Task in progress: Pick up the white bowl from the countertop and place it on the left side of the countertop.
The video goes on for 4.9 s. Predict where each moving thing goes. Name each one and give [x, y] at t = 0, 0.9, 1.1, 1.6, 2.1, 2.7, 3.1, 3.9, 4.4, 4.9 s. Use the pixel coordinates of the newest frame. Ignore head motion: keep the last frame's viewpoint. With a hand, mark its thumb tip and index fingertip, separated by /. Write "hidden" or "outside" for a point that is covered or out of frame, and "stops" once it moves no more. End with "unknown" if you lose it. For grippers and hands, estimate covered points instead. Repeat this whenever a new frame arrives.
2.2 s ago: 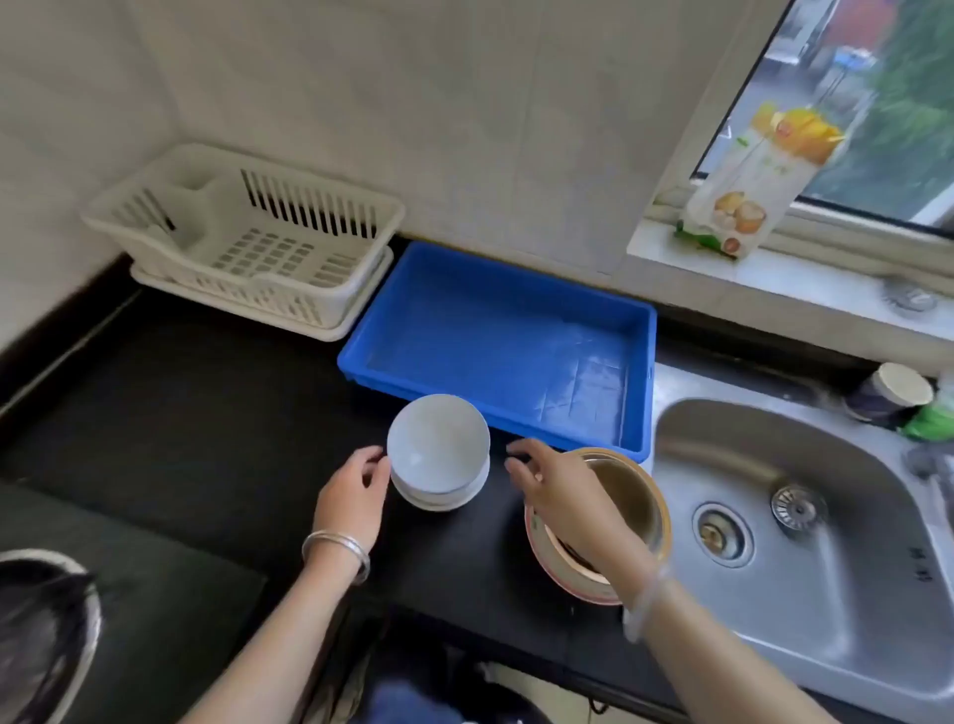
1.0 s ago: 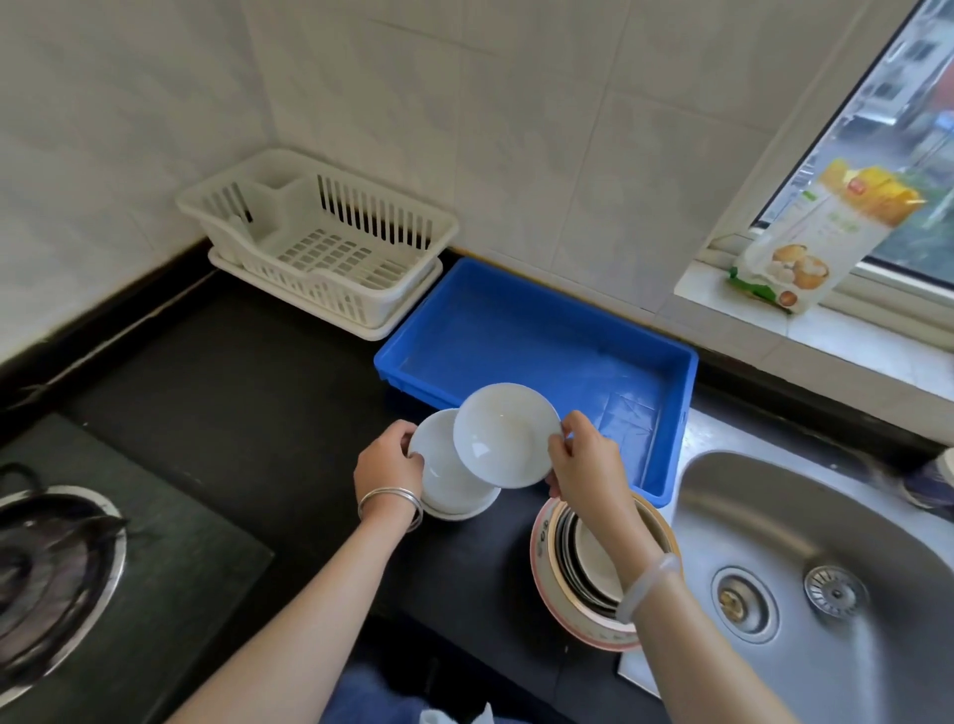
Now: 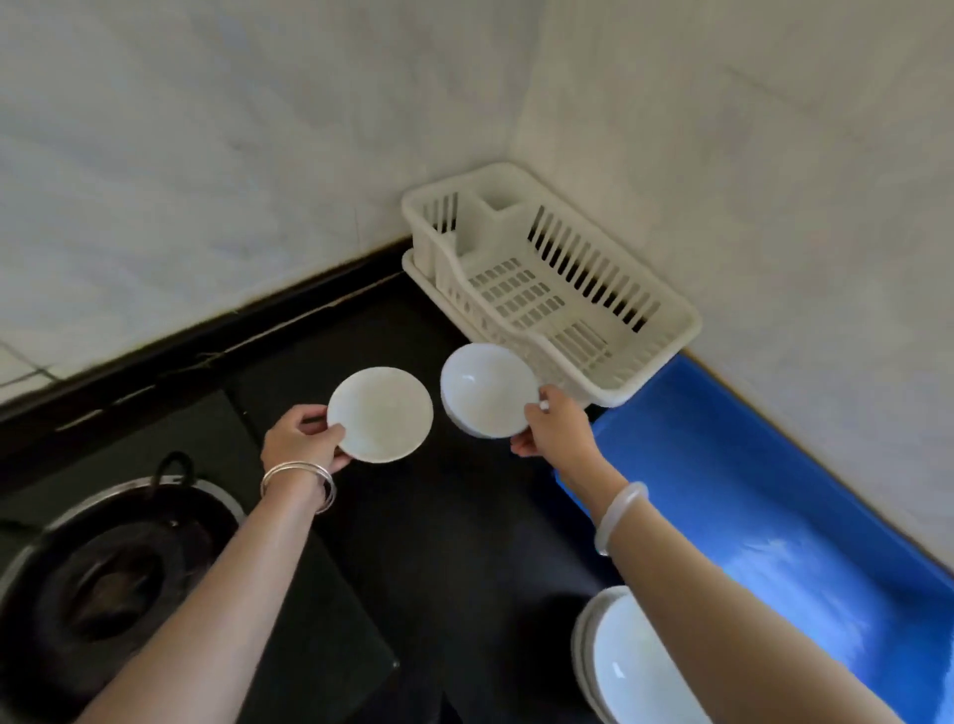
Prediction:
small white bowl: [489, 391] [413, 351] [412, 349] [375, 307] [365, 295] stops
small white bowl: [380, 415] [328, 370] [326, 368] [296, 333] stops
small white bowl: [648, 661] [648, 661] [648, 661] [648, 661] [648, 661] [648, 661] [648, 661] [686, 654] [729, 671] [696, 574]
small white bowl: hidden hidden hidden hidden hidden hidden hidden [626, 656] [645, 667] [575, 550]
left hand: [343, 430]/[335, 409] [301, 394]/[286, 387] [311, 398]/[298, 393] [290, 363]/[277, 363] [286, 358]/[272, 358] [374, 419]/[376, 409] [569, 590]/[566, 566] [604, 637]/[586, 605] [597, 624]/[605, 599] [519, 534]/[522, 503]
right hand: [531, 406]/[528, 391] [442, 361]/[451, 352] [440, 365]/[452, 349] [400, 321]/[411, 308] [390, 307]/[400, 297] [465, 353]/[450, 353] [662, 598]/[655, 573] [769, 685]/[774, 698] [804, 706]/[814, 718] [759, 605]/[754, 584]

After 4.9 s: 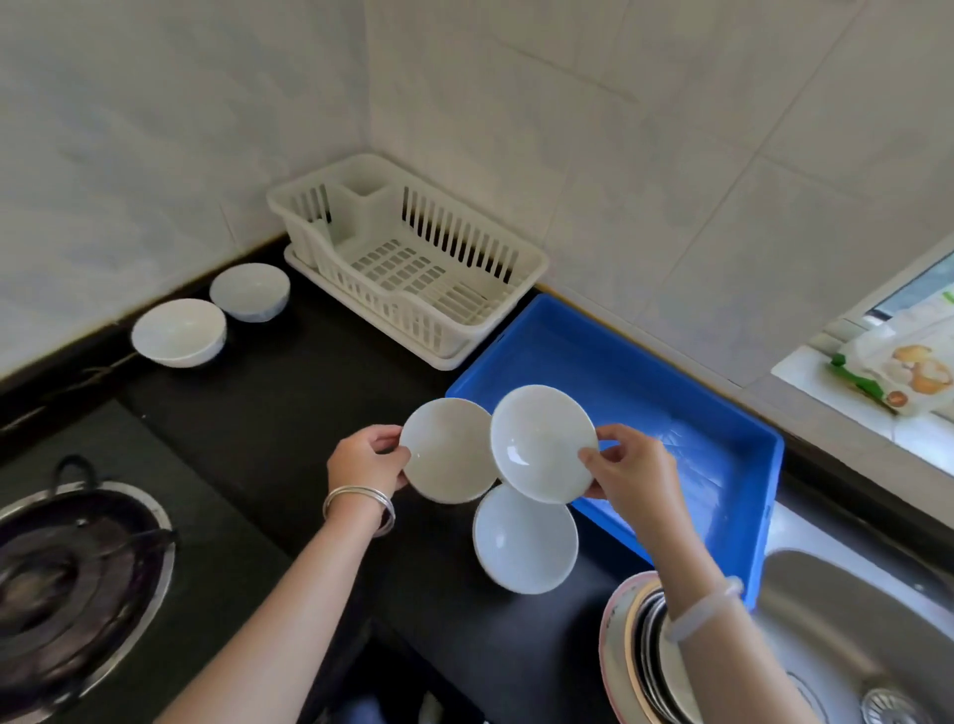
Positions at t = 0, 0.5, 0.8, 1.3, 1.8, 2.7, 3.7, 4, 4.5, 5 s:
small white bowl: [544, 443] [381, 384] [345, 360] [331, 356] [323, 351] [302, 329] stops
small white bowl: [449, 449] [280, 414] [245, 392] [241, 388] [240, 384] [237, 380] stops
small white bowl: [525, 539] [525, 539] [525, 539] [525, 539] [525, 539] [525, 539] [525, 539] [523, 534] [545, 522] [513, 461]
larger white bowl with dark motif: hidden hidden hidden hidden hidden hidden hidden hidden [512, 544] [453, 489]
left hand: [403, 450]/[404, 426] [240, 434]/[235, 419] [210, 415]/[201, 404] [210, 411]/[196, 402] [226, 412]/[217, 415] [224, 406]/[214, 411] [468, 525]/[463, 502] [480, 549]/[475, 513] [485, 548]/[482, 518] [420, 502]/[412, 479]
right hand: [588, 452]/[581, 437] [405, 384]/[408, 375] [368, 361]/[373, 350] [353, 357]/[354, 346] [342, 360]/[354, 350] [325, 336]/[337, 332] [550, 510]/[554, 483] [565, 530]/[571, 525] [600, 517]/[597, 511] [558, 464]/[553, 446]

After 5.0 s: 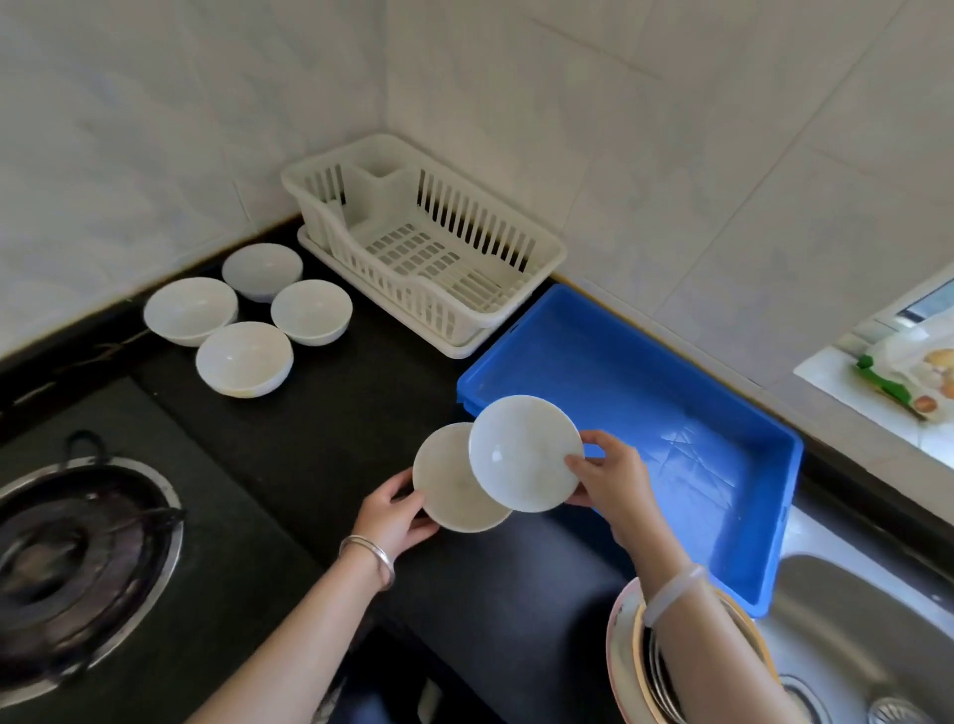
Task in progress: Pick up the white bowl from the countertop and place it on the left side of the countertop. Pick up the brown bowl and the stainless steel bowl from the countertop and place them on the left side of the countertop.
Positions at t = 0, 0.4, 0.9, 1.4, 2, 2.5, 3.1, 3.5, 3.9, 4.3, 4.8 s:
small white bowl: [525, 452] [423, 380] [385, 360] [375, 355] stops
larger white bowl with dark motif: [462, 478] [323, 424] [297, 410] stops
brown bowl: [718, 660] [718, 660] [718, 660] [718, 660] [718, 660] [718, 660] [731, 679] [760, 689] [781, 689] [764, 605] [523, 472]
brown bowl: hidden hidden hidden hidden hidden hidden hidden [693, 680] [697, 668] [654, 576] [438, 505]
left hand: [429, 490]/[421, 467] [289, 451]/[278, 437] [273, 440]/[262, 429] [275, 438]/[265, 432] [303, 456]/[296, 456] [557, 547]/[560, 531] [673, 643]/[679, 606] [678, 627]/[679, 614] [675, 616]/[681, 614] [607, 552]/[613, 544] [394, 513]/[394, 506]
right hand: [571, 457]/[567, 438] [455, 384]/[459, 371] [411, 371]/[418, 361] [401, 366]/[409, 357] [413, 369]/[428, 362] [632, 521]/[621, 517] [762, 684]/[771, 690] [790, 692]/[799, 701] [803, 689]/[807, 693] [786, 604]/[785, 597] [560, 482]/[552, 475]

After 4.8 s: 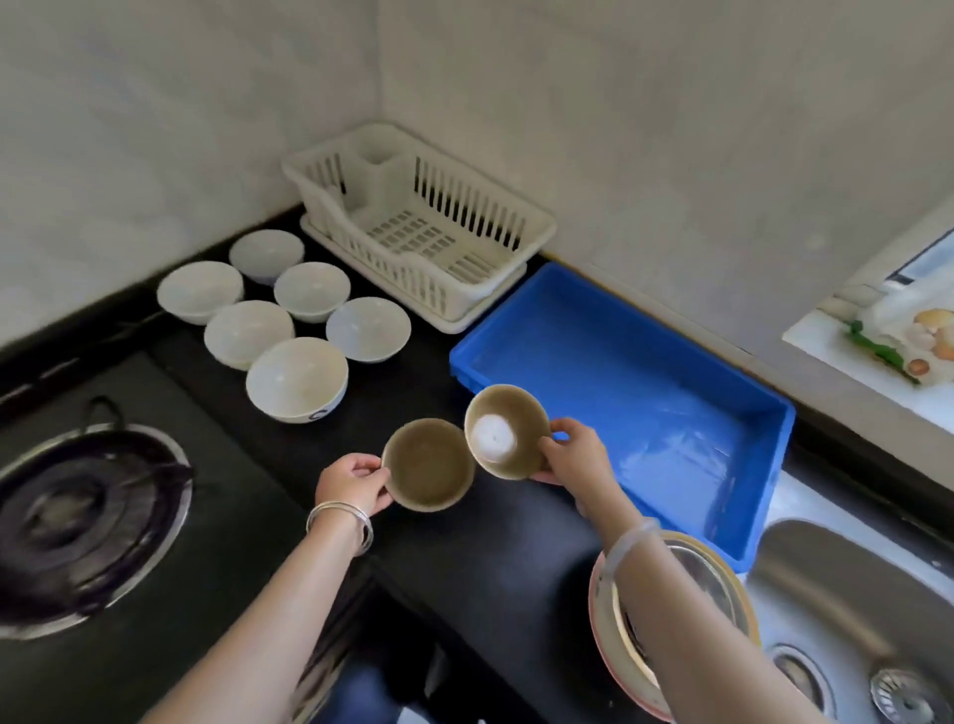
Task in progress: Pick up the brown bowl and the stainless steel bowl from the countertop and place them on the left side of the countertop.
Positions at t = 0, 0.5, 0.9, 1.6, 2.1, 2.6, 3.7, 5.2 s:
brown bowl: [507, 431] [418, 388] [418, 391] [463, 402] [409, 383] stops
brown bowl: [428, 464] [361, 438] [357, 441] [402, 456] [353, 440] stops
stainless steel bowl: [692, 605] [692, 605] [692, 605] [692, 605] [692, 605] [692, 605] [752, 623] [474, 435]
stainless steel bowl: hidden hidden hidden hidden hidden hidden [680, 621] [410, 501]
left hand: [386, 471]/[385, 465] [323, 455]/[320, 450] [316, 454]/[314, 445] [361, 455]/[355, 442] [492, 473]/[495, 458] [636, 568]/[632, 548] [651, 562]/[655, 569] [365, 512]/[365, 513]
right hand: [544, 442]/[536, 435] [450, 394]/[444, 389] [447, 397]/[449, 385] [500, 413]/[507, 405] [599, 477]/[587, 479] [721, 616]/[735, 627] [791, 648]/[789, 632] [508, 446]/[508, 441]

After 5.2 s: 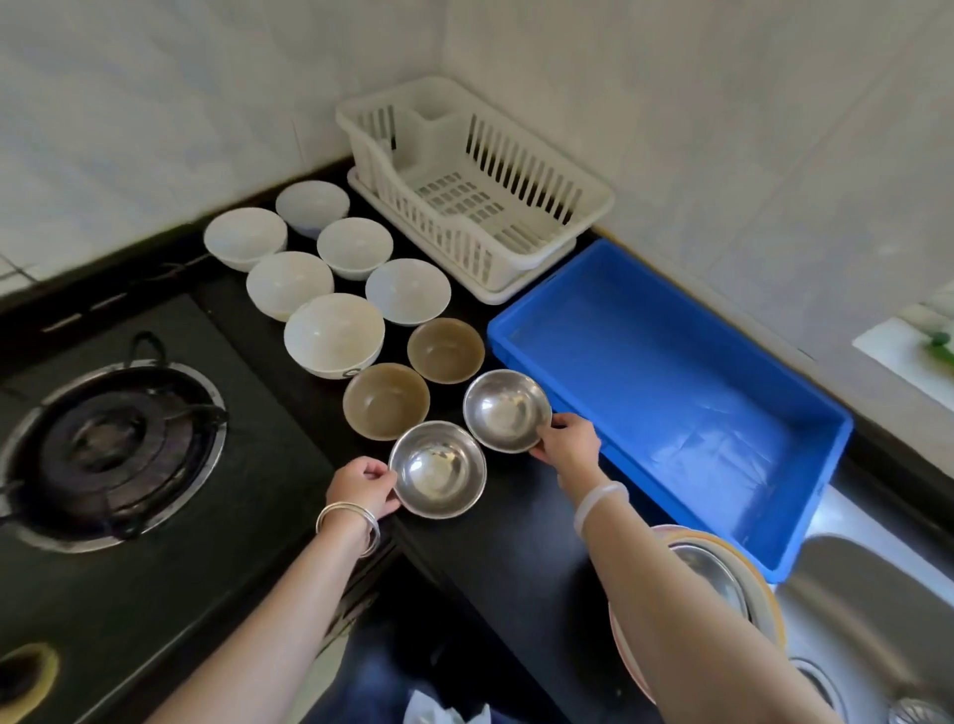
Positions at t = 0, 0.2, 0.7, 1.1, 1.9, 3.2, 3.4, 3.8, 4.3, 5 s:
stainless steel bowl: [701, 593] [701, 593] [701, 593] [701, 593] [701, 593] [777, 649] [792, 653] [812, 647] [703, 507] [572, 472]
stainless steel bowl: hidden hidden hidden hidden hidden [692, 623] [694, 618] [701, 597] [592, 541] [521, 557]
left hand: [391, 474]/[391, 475] [395, 473]/[394, 472] [397, 470]/[397, 459] [396, 462]/[393, 442] [668, 583]/[669, 540] [656, 580]/[668, 543] [668, 574]/[669, 566] [673, 538]/[673, 546] [545, 501]/[544, 501] [474, 529]/[474, 527]
right hand: [540, 425]/[541, 421] [536, 426]/[540, 419] [534, 418]/[541, 416] [574, 427]/[566, 425] [727, 631]/[765, 621] [832, 684]/[819, 678] [845, 688]/[833, 680] [859, 679]/[852, 669] [743, 534]/[742, 532] [616, 500]/[609, 498]

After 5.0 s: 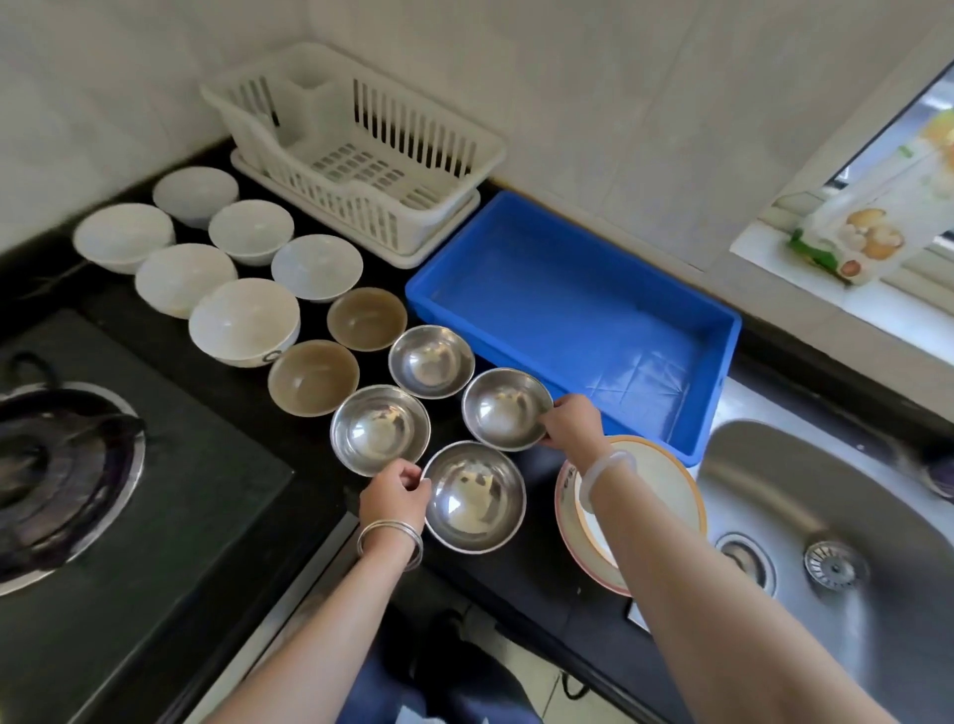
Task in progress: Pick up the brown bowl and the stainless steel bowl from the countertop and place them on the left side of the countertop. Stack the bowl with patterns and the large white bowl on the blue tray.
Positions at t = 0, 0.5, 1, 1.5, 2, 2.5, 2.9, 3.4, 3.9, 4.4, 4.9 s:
large white bowl with orange rim: [641, 503] [641, 503] [641, 503] [641, 503] [633, 507] [609, 504] [632, 502] [755, 628] [742, 654] [746, 657] [758, 659]
left hand: [423, 478]/[423, 478] [416, 480]/[416, 480] [416, 477]/[414, 480] [444, 445]/[447, 442] [580, 486]/[576, 475] [558, 454]/[567, 456] [579, 451]/[591, 446] [703, 555]/[707, 545] [703, 592]/[703, 583] [693, 575]/[694, 555] [580, 490]/[576, 447]
right hand: [551, 425]/[544, 425] [542, 428]/[534, 427] [538, 419]/[530, 420] [638, 450]/[640, 425] [694, 524]/[679, 525] [646, 542]/[648, 545] [683, 547]/[673, 542] [830, 701]/[809, 698] outside/[791, 719] outside/[846, 712] [668, 508]/[668, 505]

